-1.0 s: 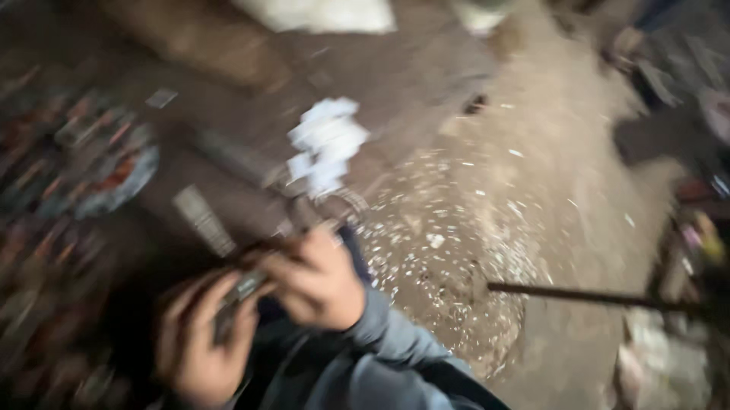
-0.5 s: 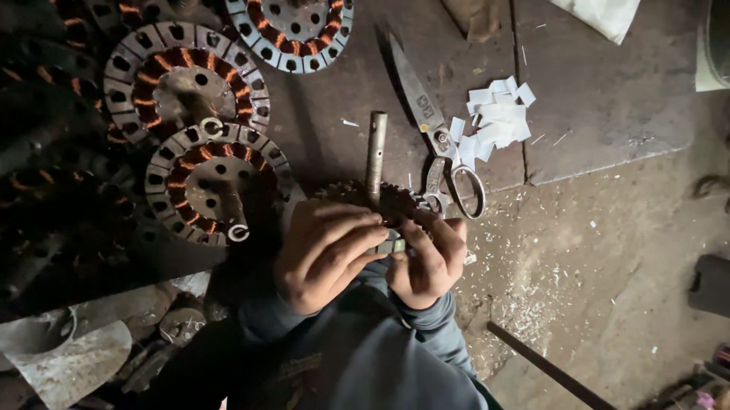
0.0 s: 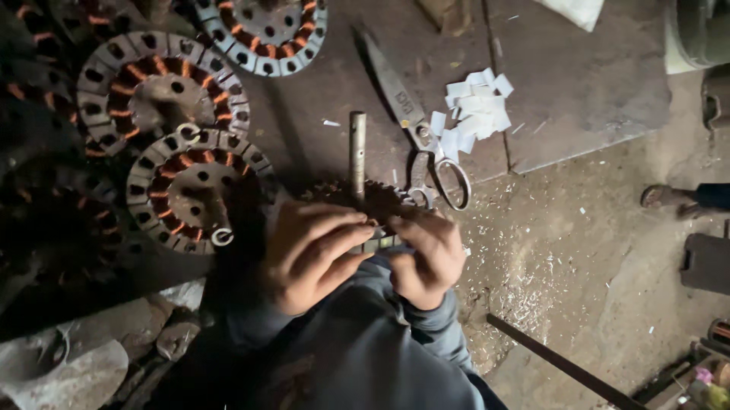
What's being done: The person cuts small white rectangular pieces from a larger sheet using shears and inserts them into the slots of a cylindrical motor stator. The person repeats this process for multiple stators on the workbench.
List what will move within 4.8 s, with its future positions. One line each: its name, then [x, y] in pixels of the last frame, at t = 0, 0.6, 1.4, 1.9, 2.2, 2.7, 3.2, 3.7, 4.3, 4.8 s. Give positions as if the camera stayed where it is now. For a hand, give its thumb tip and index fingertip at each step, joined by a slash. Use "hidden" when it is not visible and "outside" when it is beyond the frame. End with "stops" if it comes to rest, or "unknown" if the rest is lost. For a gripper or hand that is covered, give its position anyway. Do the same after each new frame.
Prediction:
stator with copper windings and white slot inserts: [360, 216] [434, 250] [674, 7] stops
stator disc with copper windings: [202, 191] [202, 191] [202, 191] [198, 162] [301, 217] [346, 198] [340, 188] [293, 136] stops
large metal shears: [420, 134] [420, 134] [420, 134] [420, 134] [420, 134] [420, 134] [420, 134] [416, 131] [464, 252] [436, 234]
left hand: [363, 248]/[363, 225] [374, 286]/[385, 266] [292, 296]/[259, 296] [205, 198]/[190, 177] [270, 221]/[270, 205] [304, 149]/[328, 164] [299, 183]/[294, 151] [289, 163]/[261, 121] [440, 186]/[452, 139] [432, 143]/[440, 136]
right hand: [396, 238]/[402, 219] [402, 193]/[411, 207] [642, 47]/[723, 16] [541, 197]/[547, 185] [502, 221]/[504, 195] [388, 185]/[383, 160] [424, 188]/[437, 167] [432, 209]/[450, 174] [425, 279]/[416, 276] [424, 290]/[403, 254]

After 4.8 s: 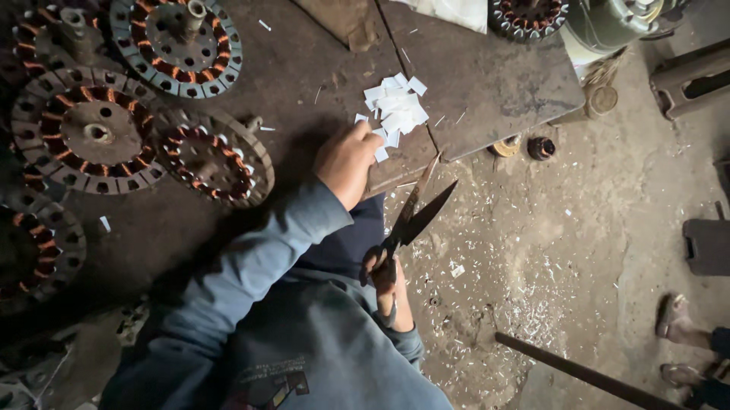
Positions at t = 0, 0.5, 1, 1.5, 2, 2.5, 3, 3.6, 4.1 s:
large metal shears: [395, 237] [381, 219] [385, 216] [388, 219] [385, 221] [386, 218] [352, 152] [336, 130] [336, 130]
small white paper piece: [378, 143] [377, 174] [369, 170] [380, 184] [380, 185] [375, 195] [376, 218] [374, 216] [326, 212]
left hand: [373, 153]/[379, 146] [369, 185]/[376, 166] [370, 182]/[374, 164] [374, 196]/[377, 177] [374, 195]/[377, 180] [375, 208]/[377, 192] [365, 223]/[367, 209] [355, 222]/[360, 212] [319, 219]/[315, 225]
right hand: [390, 291]/[371, 263] [353, 249]/[370, 246] [367, 252]/[374, 252] [361, 257]/[376, 223] [359, 266]/[371, 234] [362, 254]/[372, 247] [376, 207]/[400, 183] [394, 235]/[398, 225] [336, 222]/[333, 213]

